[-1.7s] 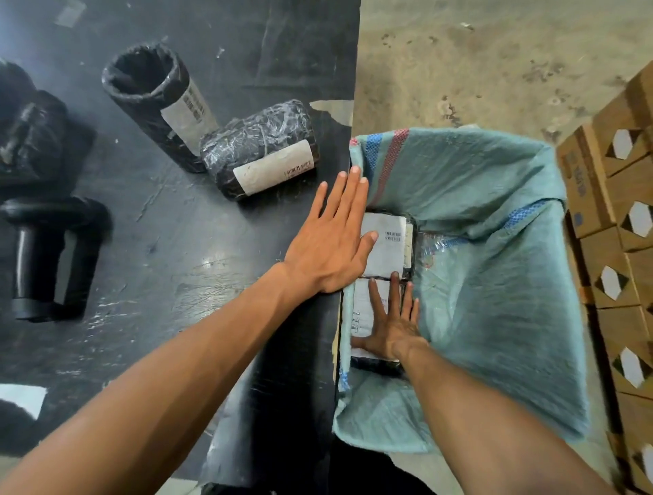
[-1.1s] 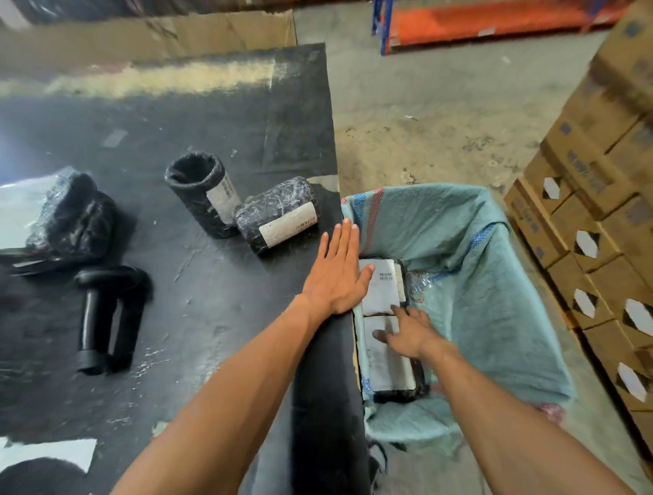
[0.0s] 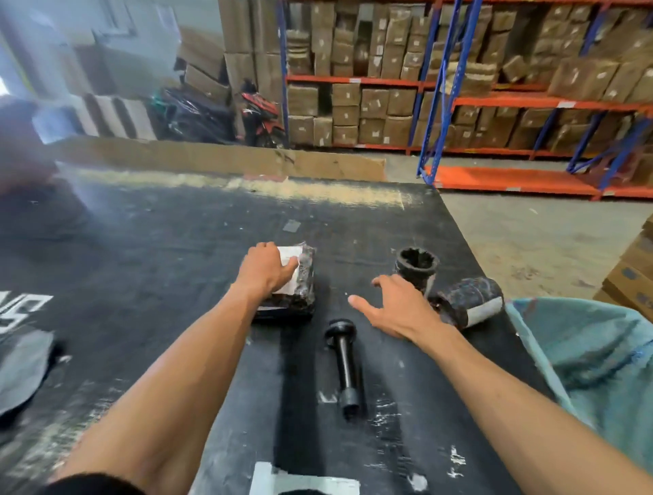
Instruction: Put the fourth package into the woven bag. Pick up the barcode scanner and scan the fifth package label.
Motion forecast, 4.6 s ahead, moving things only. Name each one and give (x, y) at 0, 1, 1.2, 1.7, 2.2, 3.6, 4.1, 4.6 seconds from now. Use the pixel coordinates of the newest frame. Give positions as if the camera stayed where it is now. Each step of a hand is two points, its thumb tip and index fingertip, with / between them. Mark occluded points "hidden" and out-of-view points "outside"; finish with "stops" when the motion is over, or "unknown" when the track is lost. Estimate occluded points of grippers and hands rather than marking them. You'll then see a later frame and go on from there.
black handheld barcode scanner: (344, 359) (357, 295) (363, 298) (363, 303) (361, 307) (355, 311) (362, 353) (354, 388)
square black-wrapped package with white label: (286, 272) (291, 283) (293, 285) (290, 291) (291, 289) (288, 295) (264, 276) (260, 290)
left hand: (295, 255)/(271, 257) (317, 290)/(289, 239) (315, 291)/(283, 244) (312, 297)/(276, 250) (310, 295)/(276, 249) (309, 301)/(268, 255) (281, 275)/(229, 243) (276, 293)/(224, 259)
right hand: (350, 297)/(375, 284) (340, 263)/(356, 250) (337, 259)/(357, 248) (332, 262)/(352, 252) (329, 266)/(349, 256) (324, 268)/(344, 257) (333, 311)/(352, 301) (330, 346)/(353, 335)

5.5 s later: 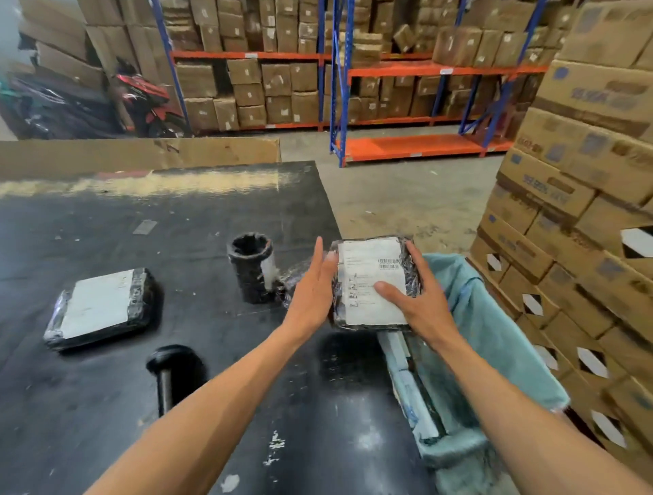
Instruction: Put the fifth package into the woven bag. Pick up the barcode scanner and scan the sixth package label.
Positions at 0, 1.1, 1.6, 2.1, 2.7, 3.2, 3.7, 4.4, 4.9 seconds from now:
black handheld barcode scanner: (166, 378) (166, 378) (166, 378) (166, 378) (166, 378) (166, 378) (166, 378) (158, 326) (106, 319)
square black-wrapped package with white label: (374, 283) (390, 328) (391, 329) (392, 331) (403, 342) stops
rectangular black-wrapped package with white label: (102, 307) (102, 307) (102, 307) (102, 307) (102, 307) (102, 307) (111, 302) (120, 304) (100, 287)
left hand: (337, 250)/(326, 233) (384, 305)/(367, 279) (385, 304)/(368, 280) (384, 307)/(366, 282) (394, 301)/(377, 292) (227, 248)/(216, 248) (110, 298)/(67, 290) (122, 325)/(91, 282) (120, 321)/(83, 275)
right hand: (374, 287)/(403, 243) (384, 333)/(396, 304) (379, 331)/(382, 313) (382, 343)/(390, 323) (411, 312)/(428, 298) (272, 259)/(291, 252) (129, 358)/(179, 319) (152, 309)/(153, 302) (74, 284)/(106, 273)

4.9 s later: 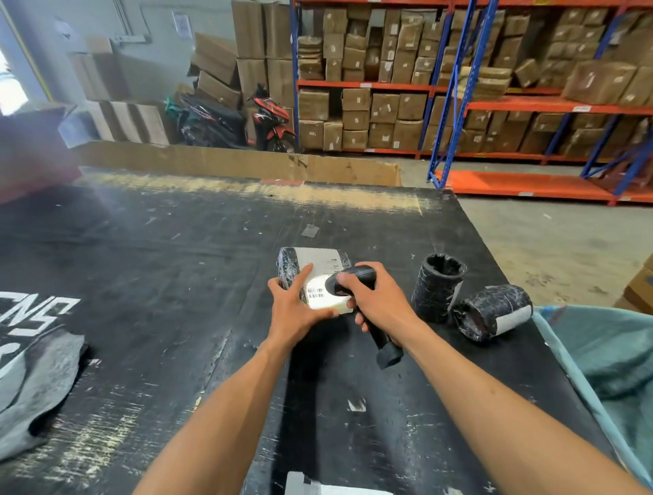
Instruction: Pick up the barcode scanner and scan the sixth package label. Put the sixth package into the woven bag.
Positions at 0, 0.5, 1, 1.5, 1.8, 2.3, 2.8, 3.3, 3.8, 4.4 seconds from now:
black handheld barcode scanner: (371, 309) (372, 310) (367, 314) (365, 313) (365, 314) (381, 320) (450, 386) stops
rectangular black-wrapped package with white label: (314, 278) (309, 275) (306, 277) (306, 276) (306, 277) (306, 277) (364, 272) (467, 272) (651, 359) (593, 436)
left hand: (340, 312)/(311, 266) (336, 308)/(305, 261) (333, 312)/(303, 263) (334, 312)/(301, 264) (333, 312)/(303, 263) (333, 309)/(300, 264) (386, 310)/(354, 258) (490, 323)/(464, 253) outside/(619, 314) (597, 382)/(566, 345)
right hand: (340, 274)/(351, 268) (339, 272)/(351, 262) (334, 275)/(345, 267) (334, 274)/(344, 264) (334, 275)/(344, 267) (349, 281)/(366, 272) (426, 339)/(448, 346) (527, 293)/(547, 276) outside (621, 437)/(608, 409)

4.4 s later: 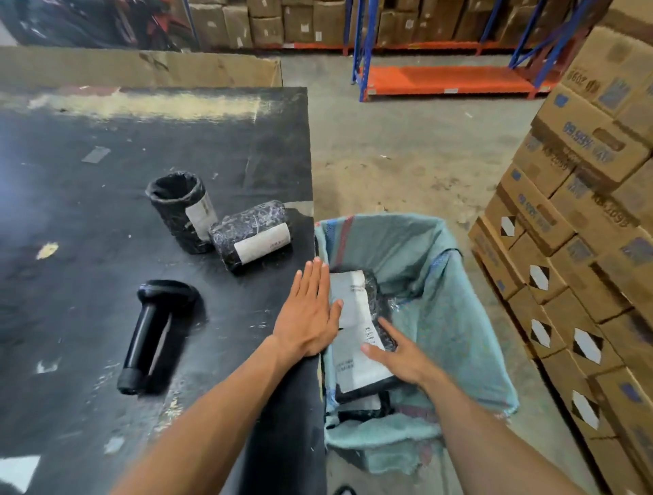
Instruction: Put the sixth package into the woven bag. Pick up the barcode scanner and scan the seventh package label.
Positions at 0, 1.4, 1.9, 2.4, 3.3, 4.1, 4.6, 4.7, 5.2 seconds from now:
black handheld barcode scanner: (151, 327) (151, 327) (151, 327) (152, 335) (77, 268) (64, 271) (80, 272) (106, 282) (194, 341)
rectangular black-wrapped package with white label: (359, 342) (362, 375) hidden hidden hidden hidden hidden hidden hidden
black cylindrical package with white label: (185, 211) (185, 211) (185, 211) (187, 220) (112, 223) (105, 222) (101, 220) (98, 218) (115, 201)
left hand: (338, 298)/(323, 263) (342, 297)/(324, 265) (215, 192)/(215, 163) (194, 217)/(204, 181) (107, 246)/(104, 204) (100, 243)/(96, 203) (101, 243)/(96, 200) (96, 240)/(89, 199) (118, 225)/(103, 181)
right hand: (355, 345)/(376, 316) (351, 348)/(372, 314) (193, 270)/(241, 239) (127, 316)/(184, 277) (55, 224)/(91, 204) (45, 223)/(78, 202) (58, 227)/(93, 205) (75, 238)/(115, 218) (169, 290)/(212, 283)

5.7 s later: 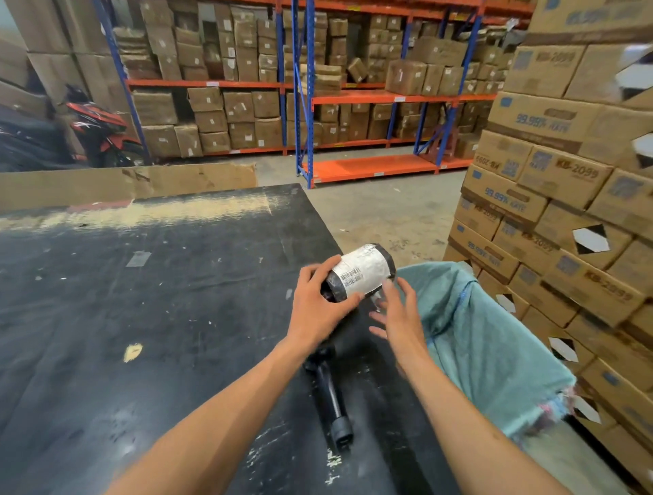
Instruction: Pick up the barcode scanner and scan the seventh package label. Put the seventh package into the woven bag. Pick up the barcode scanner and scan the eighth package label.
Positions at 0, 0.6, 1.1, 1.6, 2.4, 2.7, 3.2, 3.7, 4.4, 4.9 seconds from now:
black handheld barcode scanner: (329, 390) (329, 390) (329, 390) (329, 390) (329, 390) (329, 390) (329, 390) (339, 384) (347, 307) (338, 304)
black cylindrical package with white label: (358, 272) (459, 318) (434, 349) (419, 357) (430, 342) (433, 348) stops
black-wrapped roll package with white label: (380, 299) (380, 299) (380, 299) (380, 299) (380, 299) (380, 299) (334, 296) (316, 294) (283, 312) (270, 310)
left hand: (362, 296)/(342, 257) (420, 310)/(394, 287) (402, 301)/(376, 282) (402, 301)/(376, 283) (405, 298)/(377, 283) (406, 291)/(395, 282) (341, 311)/(360, 271) (319, 333)/(331, 278) (290, 320)/(290, 280) (281, 315)/(278, 276)
right hand: (384, 279)/(397, 276) (456, 304)/(469, 293) (434, 340)/(443, 330) (416, 355)/(426, 343) (429, 332)/(435, 322) (433, 320)/(440, 307) (346, 330)/(360, 314) (323, 365)/(327, 337) (320, 294)/(334, 271) (310, 291)/(325, 265)

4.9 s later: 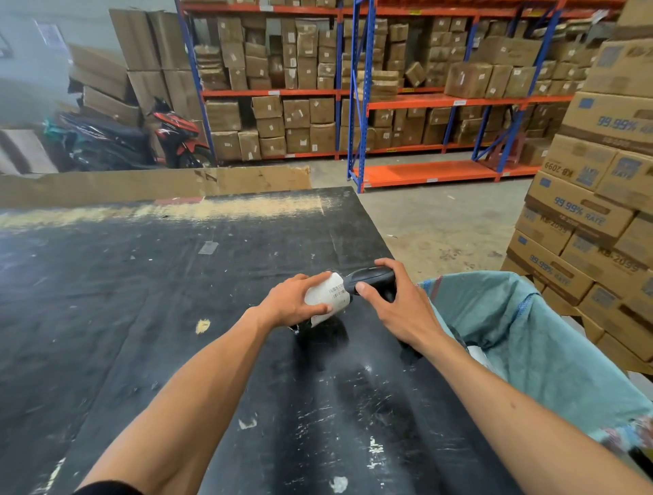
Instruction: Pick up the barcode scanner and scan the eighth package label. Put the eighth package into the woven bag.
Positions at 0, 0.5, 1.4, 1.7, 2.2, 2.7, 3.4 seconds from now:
black handheld barcode scanner: (387, 299) (390, 303) (404, 369) (405, 377) (393, 372) stops
black-wrapped roll package with white label: (320, 300) (325, 299) (354, 292) (367, 287) (501, 296) (515, 386) (500, 414)
left hand: (330, 306)/(329, 271) (335, 305)/(333, 268) (364, 293)/(348, 262) (378, 286)/(360, 257) (475, 269)/(494, 276) (455, 315)/(431, 295) (447, 314)/(424, 296)
right hand: (360, 284)/(375, 262) (362, 283)/(377, 261) (383, 336)/(404, 328) (380, 331)/(411, 318) (503, 274)/(525, 269) (505, 371)/(515, 355) (489, 402)/(503, 386)

